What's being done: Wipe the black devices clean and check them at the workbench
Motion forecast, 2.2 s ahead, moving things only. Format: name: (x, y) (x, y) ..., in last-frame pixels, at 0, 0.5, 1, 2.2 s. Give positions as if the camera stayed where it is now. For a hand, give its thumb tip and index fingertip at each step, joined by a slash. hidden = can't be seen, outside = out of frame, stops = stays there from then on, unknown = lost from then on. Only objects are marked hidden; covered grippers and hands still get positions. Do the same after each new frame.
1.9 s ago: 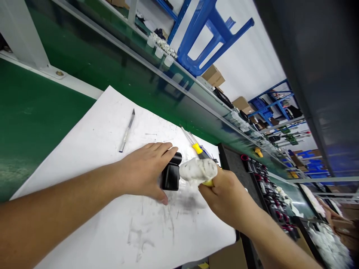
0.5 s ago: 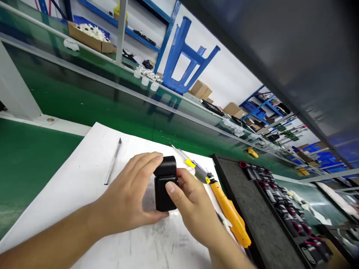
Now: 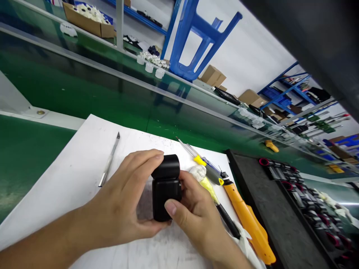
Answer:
black handheld device with pink ring: (167, 188) (165, 187) (166, 191) (162, 199)
left hand: (165, 206)/(164, 160) (159, 209)/(162, 156) (161, 217)/(159, 157) (156, 228)/(168, 166)
right hand: (165, 199)/(163, 175) (160, 205)/(160, 177) (172, 187)/(164, 189) (153, 213)/(152, 208)

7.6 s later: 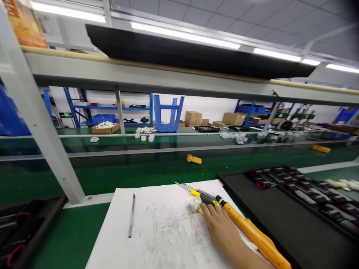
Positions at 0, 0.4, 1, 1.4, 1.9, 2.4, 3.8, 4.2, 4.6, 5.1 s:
black handheld device with pink ring: hidden (153, 224) (160, 223) (162, 224) (165, 225) (169, 223) (168, 225) (167, 220) stops
right hand: (216, 219)/(202, 206) (168, 215)/(161, 210) (173, 208)/(168, 209) (169, 223)/(167, 213) (170, 227)/(168, 213) (173, 224)/(169, 211) (178, 218)/(170, 208) (179, 207)/(172, 203) (176, 207)/(174, 208) (172, 212)/(173, 216)

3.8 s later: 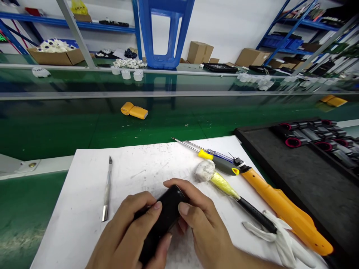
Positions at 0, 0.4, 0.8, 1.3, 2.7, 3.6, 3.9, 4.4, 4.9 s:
black handheld device with pink ring: (160, 220) (158, 218) (154, 221) (153, 225) (155, 224) (154, 241) (153, 243) (156, 206) (154, 216)
left hand: (154, 225)/(160, 207) (151, 231)/(163, 204) (156, 234)/(159, 199) (149, 213)/(160, 220) (148, 233)/(156, 215) (157, 230)/(171, 211) (153, 230)/(174, 213) (152, 223)/(149, 193) (146, 225)/(148, 201)
right hand: (179, 204)/(165, 187) (185, 198)/(169, 183) (178, 205)/(171, 192) (169, 209)/(169, 201) (176, 234)/(165, 203) (165, 212)/(156, 205) (168, 213)/(160, 212) (182, 206)/(172, 191) (177, 219)/(170, 198)

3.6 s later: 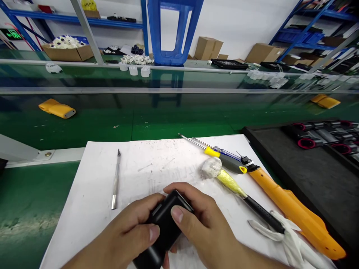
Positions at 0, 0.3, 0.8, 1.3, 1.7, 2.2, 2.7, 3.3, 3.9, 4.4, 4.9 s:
black handheld device with pink ring: (162, 229) (161, 231) (164, 197) (162, 206) (162, 207) (153, 203) (156, 205) (146, 203) (151, 202) (159, 197) (159, 194)
left hand: (165, 219)/(177, 203) (162, 218)/(181, 206) (161, 212)/(157, 185) (154, 214)/(157, 192) (154, 214)/(156, 193) unknown
right hand: (172, 203)/(164, 197) (176, 205)/(168, 203) (189, 199)/(180, 184) (184, 211)/(177, 190) (185, 216)/(177, 194) (175, 216)/(170, 197) (175, 208)/(171, 192) (180, 218)/(163, 197) (173, 227)/(164, 197) (175, 206)/(175, 185) (173, 200)/(171, 186)

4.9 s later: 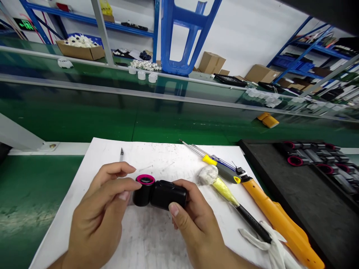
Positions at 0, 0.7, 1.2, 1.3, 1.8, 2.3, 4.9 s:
cloth-wrapped hammer with yellow and black handle: (226, 192) (226, 194) (223, 203) (219, 199) (234, 192) (205, 208) (195, 215)
black handheld device with pink ring: (160, 194) (157, 199) (159, 199) (159, 199) (162, 200) (160, 200) (159, 211)
left hand: (121, 187)/(139, 192) (162, 202)/(161, 198) (159, 203)/(159, 201) (159, 202)/(159, 201) (159, 204)/(160, 201) (160, 206)/(159, 203) (159, 225)/(167, 189)
right hand: (173, 200)/(171, 187) (215, 189)/(206, 185) (213, 208)/(224, 216) (204, 206)/(214, 218) (219, 207)/(229, 222) (212, 216)/(219, 227) (187, 226)/(202, 242)

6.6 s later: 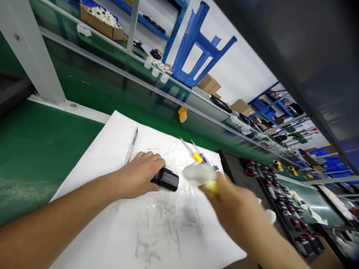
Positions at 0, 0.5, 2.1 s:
cloth-wrapped hammer with yellow and black handle: (212, 187) hidden (208, 157)
black handheld device with pink ring: (163, 178) (161, 176) (158, 169)
left hand: (159, 186)/(162, 174) (157, 185)/(162, 173) (158, 180)/(162, 152)

